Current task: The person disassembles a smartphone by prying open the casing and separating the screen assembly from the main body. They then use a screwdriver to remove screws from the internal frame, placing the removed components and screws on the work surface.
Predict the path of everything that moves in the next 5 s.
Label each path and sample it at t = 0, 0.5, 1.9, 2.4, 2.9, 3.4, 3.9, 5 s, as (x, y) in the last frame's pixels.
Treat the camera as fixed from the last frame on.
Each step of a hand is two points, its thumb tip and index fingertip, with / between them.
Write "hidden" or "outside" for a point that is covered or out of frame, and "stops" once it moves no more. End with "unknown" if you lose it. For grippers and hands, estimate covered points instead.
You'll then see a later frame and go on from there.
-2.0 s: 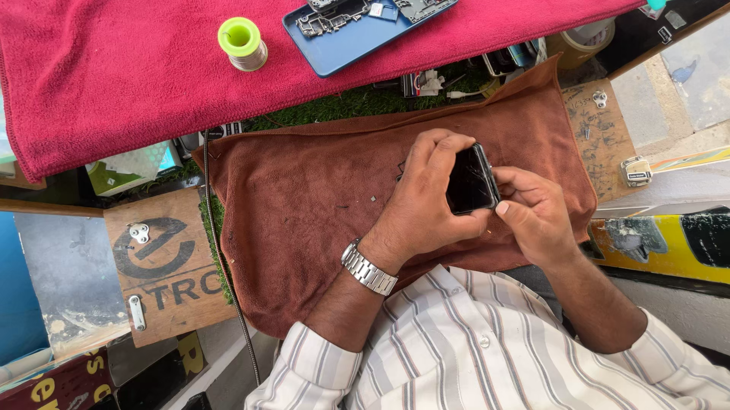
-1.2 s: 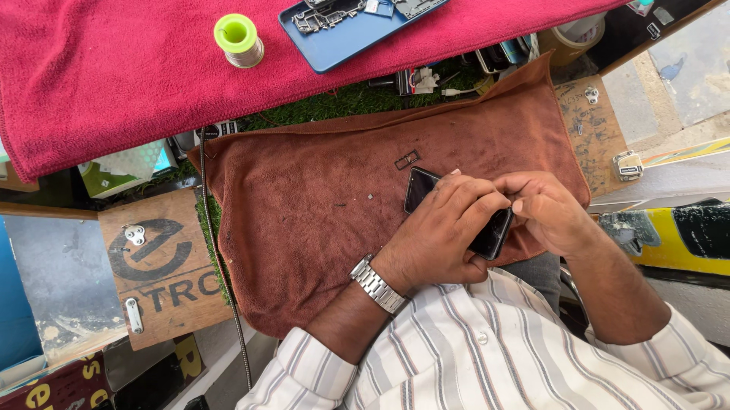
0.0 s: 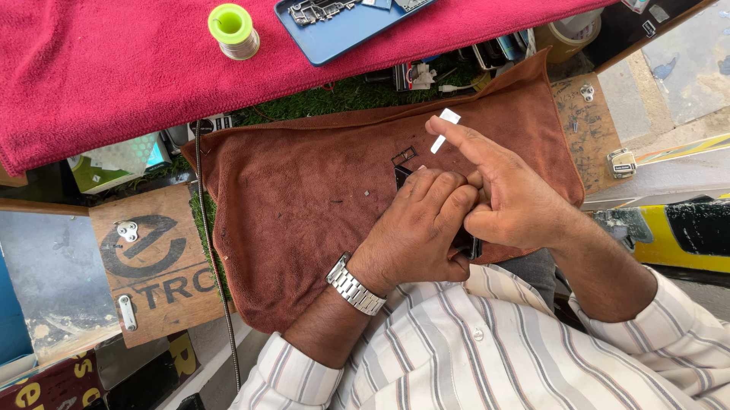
black smartphone body: (451, 222) (466, 206) (392, 166) (388, 166) (387, 164) (385, 166) (388, 178) (389, 181)
black phone back cover: hidden hidden hidden hidden hidden hidden (391, 164) (411, 158)
small flat metal pry tool: (445, 129) hidden hidden hidden (418, 172) hidden hidden hidden
left hand: (459, 256)/(478, 191) (469, 235)/(460, 175) (375, 134)/(354, 131) (374, 136)/(354, 132) (377, 136)/(356, 136) (350, 140)/(351, 142) (358, 145)/(351, 141) (397, 175)/(365, 112)
right hand: (473, 209)/(440, 119) (488, 205)/(468, 191) (449, 190)/(453, 184) (427, 180)/(431, 177) (413, 182)/(419, 186) (415, 170)/(418, 170) (422, 176)/(423, 174) (443, 174)/(449, 172)

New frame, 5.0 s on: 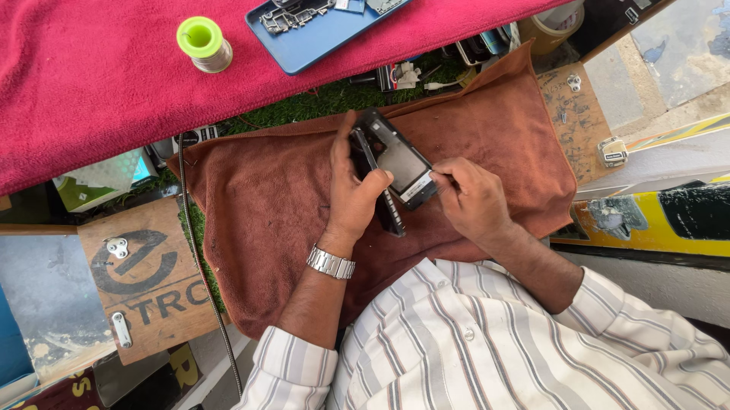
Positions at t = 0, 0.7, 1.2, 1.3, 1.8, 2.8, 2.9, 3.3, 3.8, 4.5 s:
black smartphone body: (376, 182) (265, 188) (249, 195) (247, 195) (241, 191) (242, 193) (244, 190) (240, 181) (235, 181) (233, 182)
black phone back cover: (398, 158) (393, 165) (371, 187) (369, 188) (368, 190) (327, 174) stops
small flat metal pry tool: hidden hidden (417, 168) (418, 170) (424, 178) hidden hidden hidden hidden (436, 159)
small black SIM tray: (396, 152) (396, 152) (396, 152) (396, 152) (396, 152) (396, 152) (396, 152) (395, 155) (368, 175) (330, 172)
left hand: (385, 176)/(350, 113) (235, 183)/(253, 107) (215, 189)/(239, 115) (213, 188)/(237, 115) (208, 187)/(223, 119) (211, 193)/(226, 116) (214, 191)/(229, 113) (211, 177)/(223, 117) (202, 176)/(212, 118) (202, 179)/(212, 122)
right hand: (431, 173)/(437, 171) (440, 172)/(442, 168) (413, 172)/(413, 170) (411, 175)/(410, 173) (410, 180)/(412, 175) (420, 150)/(423, 150) (430, 160)/(431, 155) (400, 163)/(390, 145) (379, 180)/(375, 176) (374, 203)/(369, 196)

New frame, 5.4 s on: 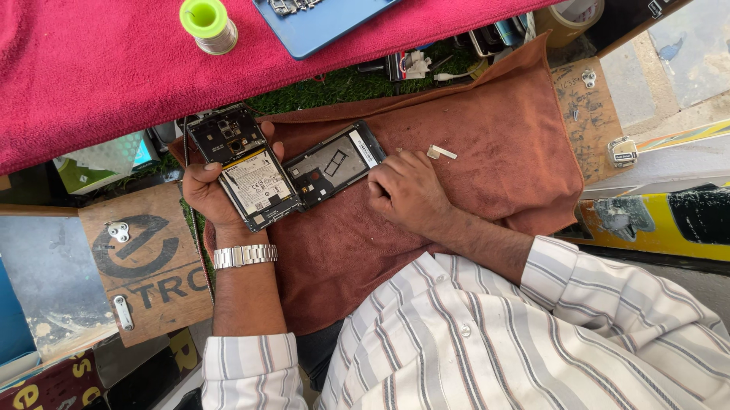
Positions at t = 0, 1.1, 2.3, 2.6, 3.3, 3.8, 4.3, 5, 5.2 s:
black smartphone body: (245, 167) (409, 217) (414, 199) (414, 203) (386, 204) stops
grey precision screwdriver: hidden hidden hidden hidden (463, 149) (412, 162) (411, 161) (400, 164) (398, 156)
left hand: (213, 165)/(228, 107) (411, 192)/(409, 161) (439, 219)/(423, 160) (434, 222)/(421, 166) (354, 184)/(324, 125) (366, 188)/(334, 133) stops
right hand: (377, 186)/(381, 186) (556, 109)/(555, 106) outside outside (443, 161)/(481, 116) (402, 174)/(412, 133) (393, 167)/(406, 155) (387, 167)/(395, 156) (387, 164)/(394, 141)

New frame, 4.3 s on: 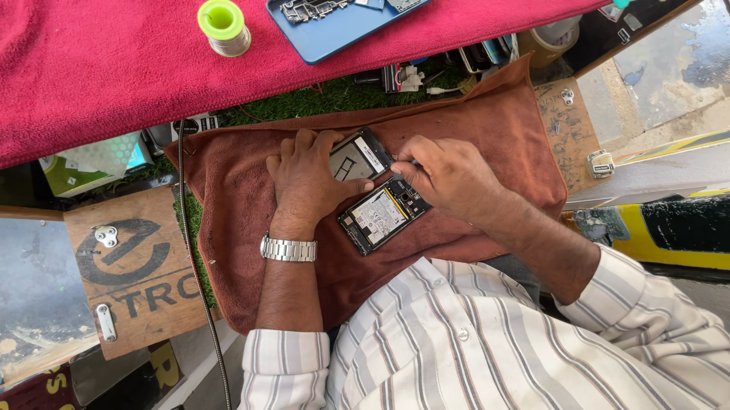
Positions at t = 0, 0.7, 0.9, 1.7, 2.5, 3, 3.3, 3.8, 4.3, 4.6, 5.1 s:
grey precision screwdriver: (413, 166) (403, 169) (401, 161) (408, 178) (426, 163) (442, 153) (441, 151) (440, 153) (437, 150) (434, 144) (427, 151)
left hand: (370, 193)/(337, 139) (372, 192)/(337, 140) (370, 191)/(337, 138) (371, 177)/(343, 136) (380, 195)/(383, 166) (369, 171)/(367, 159) (351, 174)/(349, 164) (372, 177)/(366, 152) (396, 199)/(390, 167) stops
right hand: (396, 171)/(408, 160) (391, 171)/(399, 160) (389, 169)/(398, 146) (412, 187)/(405, 165) (442, 179)/(431, 156) (445, 159)/(456, 140) (439, 154)/(450, 140) (423, 152)/(434, 143) (427, 156)/(442, 142) (422, 146)/(439, 132) (427, 161)/(429, 139)

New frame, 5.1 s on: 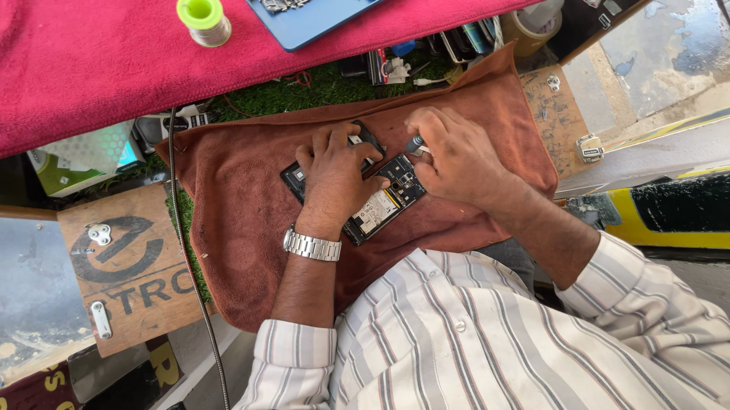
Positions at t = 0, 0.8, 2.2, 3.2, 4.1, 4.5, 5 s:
grey precision screwdriver: (415, 143) (421, 148) (428, 157) (429, 179) (422, 195) (425, 203) (435, 207)
left hand: (386, 190)/(377, 161) (387, 191)/(379, 162) (396, 186)/(392, 172) (352, 173)/(341, 155) (396, 192)/(394, 179) stops
right hand: (416, 154)/(417, 132) (432, 156)/(429, 138) (446, 173)/(442, 148) (429, 182)/(439, 172) (426, 204)/(438, 200) (428, 217)/(435, 211) (428, 213)/(429, 196)

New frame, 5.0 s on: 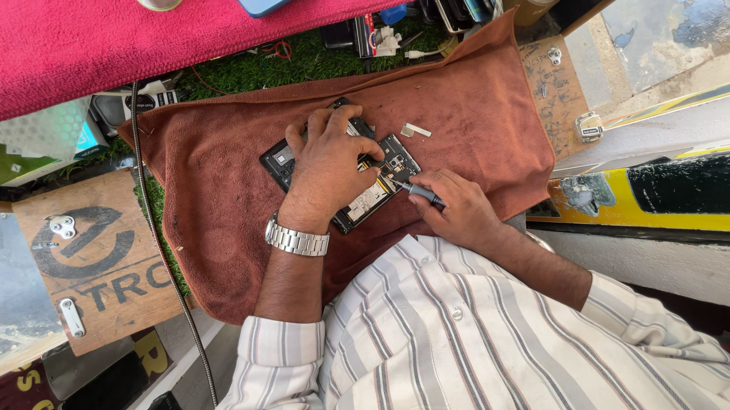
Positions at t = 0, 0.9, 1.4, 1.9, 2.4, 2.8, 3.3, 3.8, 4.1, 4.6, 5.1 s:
grey precision screwdriver: (421, 192) (441, 166) (429, 162) (403, 165) (402, 167) (374, 171) (375, 170) (389, 169) (384, 164) (385, 166) hidden
left hand: (378, 178)/(377, 164) (392, 170)/(379, 163) (391, 186)/(396, 170) (364, 176)/(367, 165) (366, 179)/(369, 170) (369, 174)/(371, 152) (364, 175)/(368, 159) (364, 179)/(370, 159) (365, 177)/(369, 159) (364, 180)/(370, 161) (361, 173)/(375, 149)
right hand: (414, 200)/(415, 181) (440, 174)/(456, 148) (428, 162)/(444, 129) (400, 172)/(409, 149) (396, 173)/(404, 152) (375, 180)/(372, 163) (375, 177)/(385, 170) (384, 174)/(387, 160) (375, 171)/(392, 162) (368, 166)/(388, 161) (368, 172)/(374, 160)

